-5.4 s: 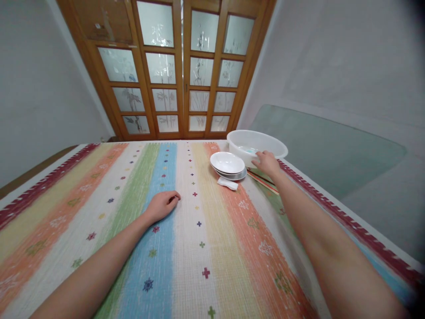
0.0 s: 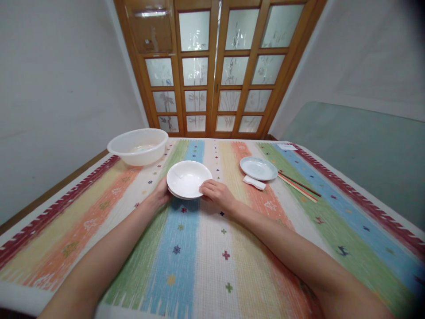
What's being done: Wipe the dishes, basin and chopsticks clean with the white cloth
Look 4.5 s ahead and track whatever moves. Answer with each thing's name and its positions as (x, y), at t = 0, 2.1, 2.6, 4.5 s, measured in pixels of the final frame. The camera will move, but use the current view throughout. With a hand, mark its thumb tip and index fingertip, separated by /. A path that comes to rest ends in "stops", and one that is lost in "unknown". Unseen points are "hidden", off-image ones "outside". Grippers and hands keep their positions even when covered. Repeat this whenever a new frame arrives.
small white bowl: (189, 177) (175, 154) stops
white dish with red flower: (186, 194) hidden (118, 172) (118, 172)
pale blue plate: (258, 168) (258, 167) (233, 172) (154, 172)
bunch of chopsticks: (299, 186) (299, 186) (299, 186) (282, 186)
right hand: (202, 195)/(201, 195) (246, 175)/(245, 172) (237, 188)/(233, 188) (284, 191)/(284, 191)

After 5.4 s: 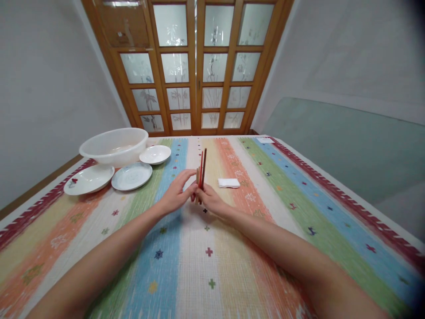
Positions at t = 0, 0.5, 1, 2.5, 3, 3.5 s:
bunch of chopsticks: (201, 175) (137, 195) (98, 195) (108, 196) (102, 201) (102, 201)
folded white cloth: (229, 183) (229, 183) (221, 185) (220, 178) stops
left hand: (197, 185)/(202, 176) (145, 194)/(143, 200) (100, 202)/(99, 199) (112, 202)/(115, 197) (133, 200)/(137, 196) (186, 191)/(190, 187)
right hand: (194, 187)/(193, 195) (202, 201)/(199, 201) (226, 184)/(226, 181) unknown

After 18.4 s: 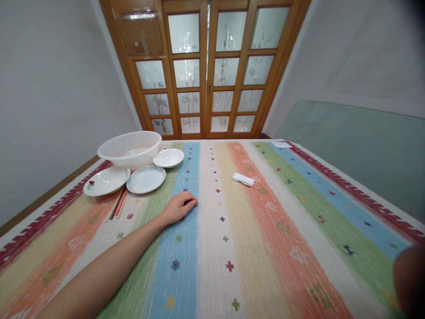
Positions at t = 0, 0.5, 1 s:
left hand: (196, 202)/(197, 206) (196, 199)/(197, 203) (196, 196)/(198, 191)

